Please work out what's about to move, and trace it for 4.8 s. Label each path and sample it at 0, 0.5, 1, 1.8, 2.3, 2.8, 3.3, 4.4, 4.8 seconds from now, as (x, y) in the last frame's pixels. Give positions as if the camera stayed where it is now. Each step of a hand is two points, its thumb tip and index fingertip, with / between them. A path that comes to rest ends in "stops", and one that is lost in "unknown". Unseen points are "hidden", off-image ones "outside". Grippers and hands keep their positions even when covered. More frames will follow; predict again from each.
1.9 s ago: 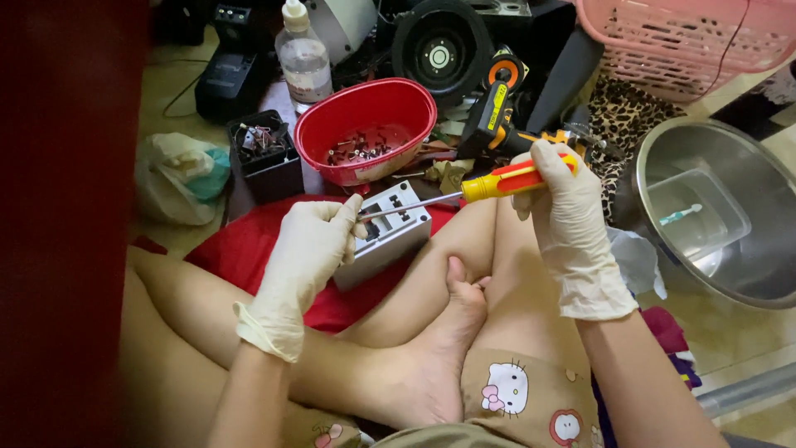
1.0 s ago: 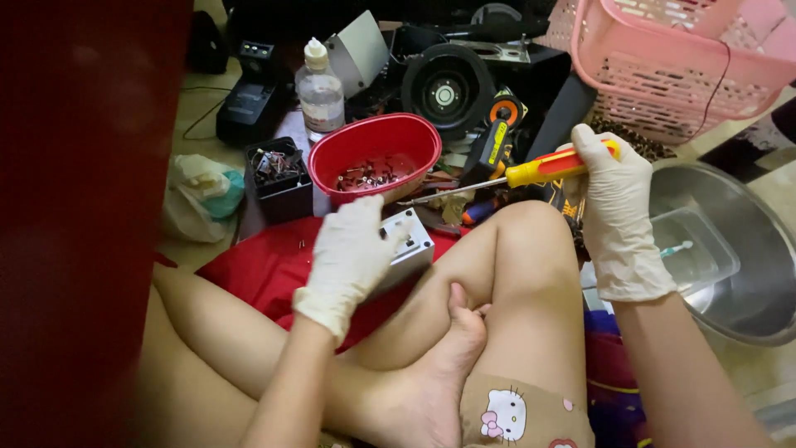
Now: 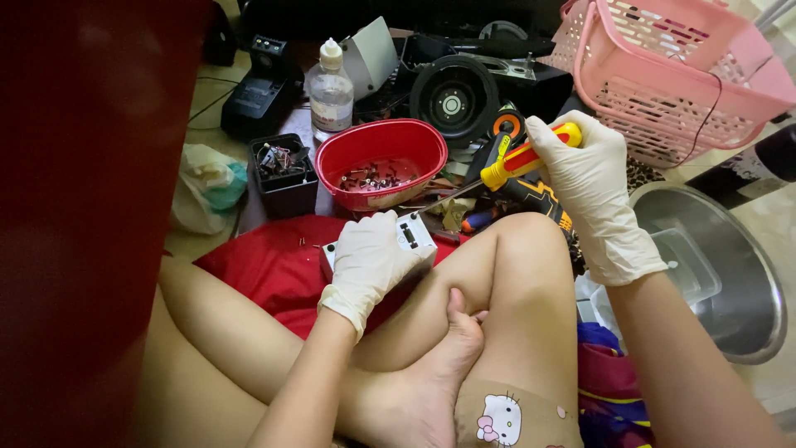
yellow and red screwdriver: (500, 173) (476, 172) (436, 173) (434, 171) (431, 194) (419, 194) (428, 193) (423, 195) (418, 188)
left hand: (418, 235)/(391, 215) (419, 238)/(390, 220) (420, 239)/(388, 223) (426, 246)/(390, 232) (432, 249)/(401, 225) (432, 243)/(406, 216) (433, 243)/(407, 219) (436, 244)/(413, 223) (430, 205)/(420, 186)
right hand: (527, 125)/(545, 137) (487, 134)/(504, 139) (417, 158)/(439, 155) (427, 180)/(425, 159) (416, 158)/(465, 170) (408, 161)/(424, 159) (440, 158)/(450, 156) (409, 171)/(424, 169) (414, 206)/(420, 170)

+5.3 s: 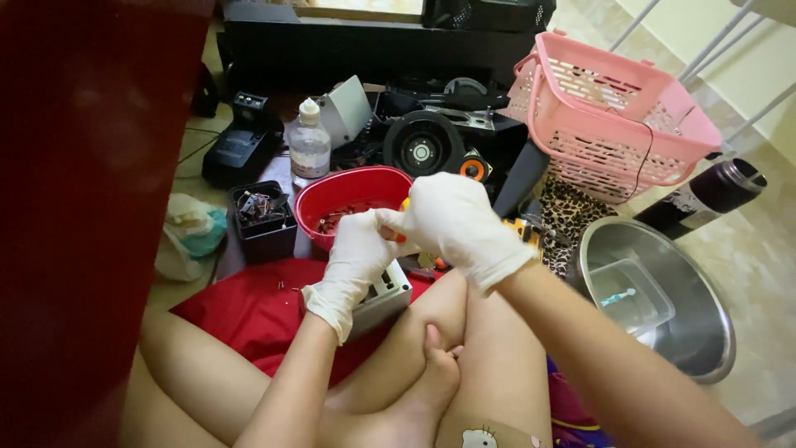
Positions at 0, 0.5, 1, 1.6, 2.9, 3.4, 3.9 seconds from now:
small silver speaker box with terminals: (373, 296) (373, 296) (373, 296) (373, 296) (357, 294) stops
left hand: (413, 252)/(409, 228) (411, 251)/(404, 222) (413, 253)/(407, 233) (417, 247)/(406, 225) (399, 319)/(364, 239) (402, 325)/(371, 260) (405, 319)/(373, 262)
right hand: (397, 222)/(419, 213) (384, 208)/(414, 215) (390, 214)/(403, 212) (396, 212)/(424, 210) (380, 221)/(405, 237) (384, 244)/(388, 242) (385, 195)/(404, 210)

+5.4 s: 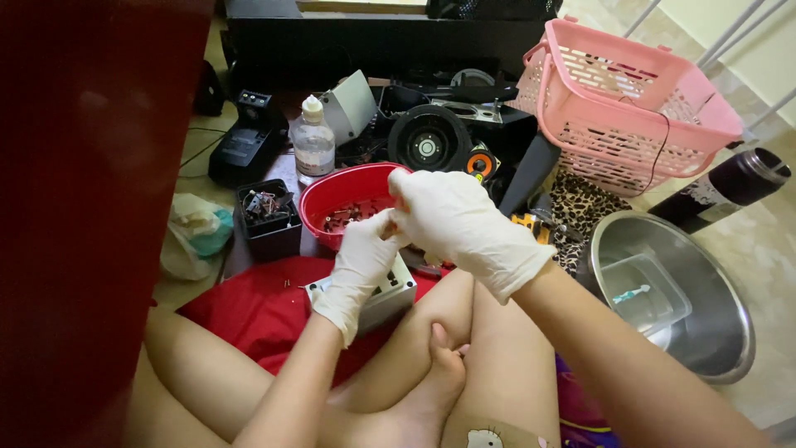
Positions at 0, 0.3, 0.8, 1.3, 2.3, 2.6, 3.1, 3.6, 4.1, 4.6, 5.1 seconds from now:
yellow and red screwdriver: (400, 224) (401, 228) (399, 222) (392, 224) (403, 212) (403, 212) (410, 230) (427, 231) stops
left hand: (409, 241)/(407, 228) (424, 240)/(405, 228) (421, 241)/(412, 224) (412, 239)/(407, 223) (428, 237)/(421, 232) (428, 257)/(410, 240) (375, 276)/(398, 230) (408, 246)/(414, 215) (414, 248)/(412, 220) (404, 231)/(398, 206) (391, 231)/(373, 202)
right hand: (393, 217)/(409, 200) (397, 198)/(422, 190) (403, 217)/(414, 194) (397, 235)/(394, 200) (395, 219)/(415, 207) (398, 225)/(414, 209) (402, 226)/(422, 214) (420, 229)/(435, 222) (410, 236)/(423, 222) (414, 234)/(427, 225) (415, 227)/(428, 216)

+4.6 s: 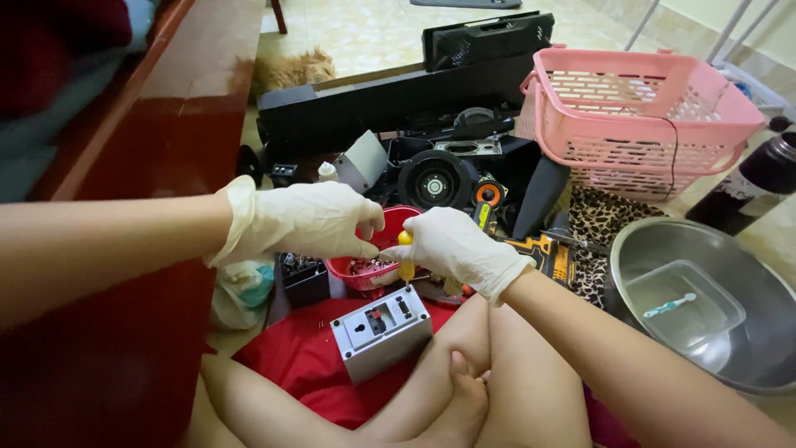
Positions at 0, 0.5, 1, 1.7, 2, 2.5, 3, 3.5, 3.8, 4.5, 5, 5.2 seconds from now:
yellow and red screwdriver: (405, 258) (409, 255) (395, 249) (402, 247) (402, 262) (394, 253) (396, 254) (396, 252) (394, 251) (411, 216) (435, 271) (436, 270)
small screw: hidden hidden hidden hidden hidden hidden hidden hidden hidden (326, 279) (335, 318) (336, 312)
left hand: (372, 255)/(371, 233) (377, 255)/(362, 231) (398, 281)/(391, 255) (327, 314)/(318, 291) (284, 331)/(277, 323) (318, 330)/(324, 325) (312, 330)/(323, 331) (321, 321)/(321, 317) (317, 291)/(311, 288) (345, 283)/(326, 271) (322, 299)/(340, 322) (329, 301)/(344, 322)
right hand: (395, 255)/(411, 245) (393, 249)/(410, 237) (394, 265)/(400, 246) (392, 263)/(407, 237) (386, 261)/(414, 250) (391, 269)/(389, 238) (391, 261)/(408, 247) (393, 260)/(387, 228) (386, 260)/(399, 234) (396, 187)/(419, 199) (456, 229)/(463, 250) (462, 230)/(471, 250)

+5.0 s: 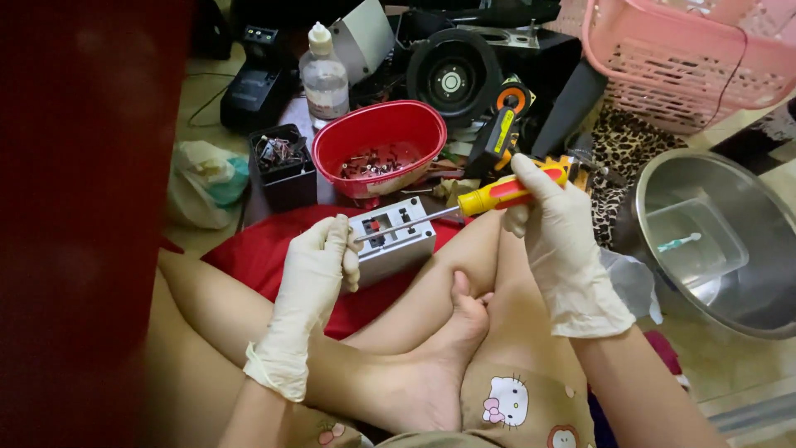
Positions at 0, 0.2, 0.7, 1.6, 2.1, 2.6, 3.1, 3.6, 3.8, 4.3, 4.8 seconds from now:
yellow and red screwdriver: (480, 200) (483, 199) (482, 200) (480, 201) (488, 205) (498, 221) (529, 203) (524, 175) (517, 176) (491, 178) (446, 202)
small screw: (353, 240) (357, 233) (357, 232) (360, 245) (373, 252) (380, 254) (373, 254) (436, 230) (434, 231) (429, 235) hidden
left hand: (339, 217)/(358, 245) (350, 220)/(365, 246) (350, 220)/(367, 244) (354, 234)/(365, 260) (366, 242)/(374, 271) (380, 246)/(382, 276) (357, 208)/(385, 240) (351, 222)/(362, 230) stops
right hand: (519, 152)/(520, 179) (524, 155)/(527, 180) (525, 155)/(531, 178) (522, 156)/(529, 176) (524, 171)/(524, 175) (540, 180)/(527, 196) (585, 160)/(579, 176) (543, 126)/(560, 145) (530, 132)/(547, 144) (480, 150)/(501, 158) (418, 200)/(438, 202)

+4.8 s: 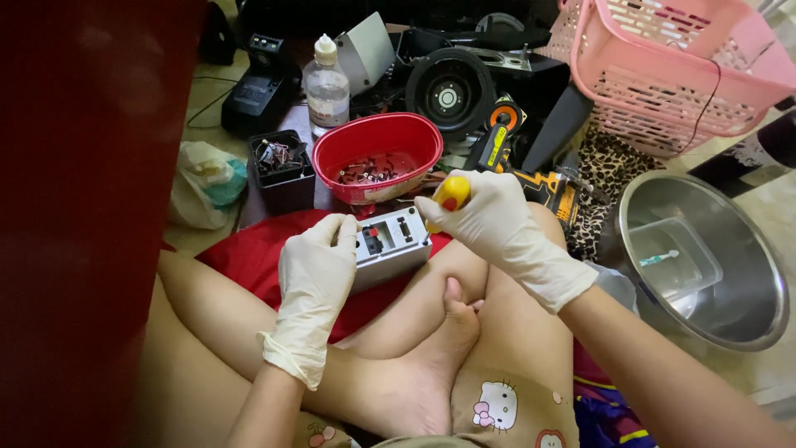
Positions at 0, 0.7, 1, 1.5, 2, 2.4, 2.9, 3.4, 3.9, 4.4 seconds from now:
yellow and red screwdriver: (445, 204) (454, 203) (458, 197) (455, 195) (452, 203) (449, 209) (460, 196) (459, 192) (457, 194) (453, 196)
small silver speaker box with terminals: (384, 248) (374, 246) (366, 257) stops
left hand: (347, 220)/(357, 229) (422, 270)/(396, 215) (439, 239)/(438, 214) (443, 228)/(445, 210) (453, 218)/(450, 204) (467, 229)/(465, 212) (474, 223)/(463, 175) (475, 221)/(458, 170) (468, 208)/(461, 176) (470, 208)/(454, 173)
right hand: (419, 202)/(438, 204) (428, 196)/(461, 205) (426, 182)/(460, 213) (442, 208)/(438, 178) (444, 197)/(463, 167) (458, 209)/(465, 188) (453, 201)/(488, 177) (448, 196)/(484, 183) (450, 195)/(482, 188) (452, 196)/(475, 184)

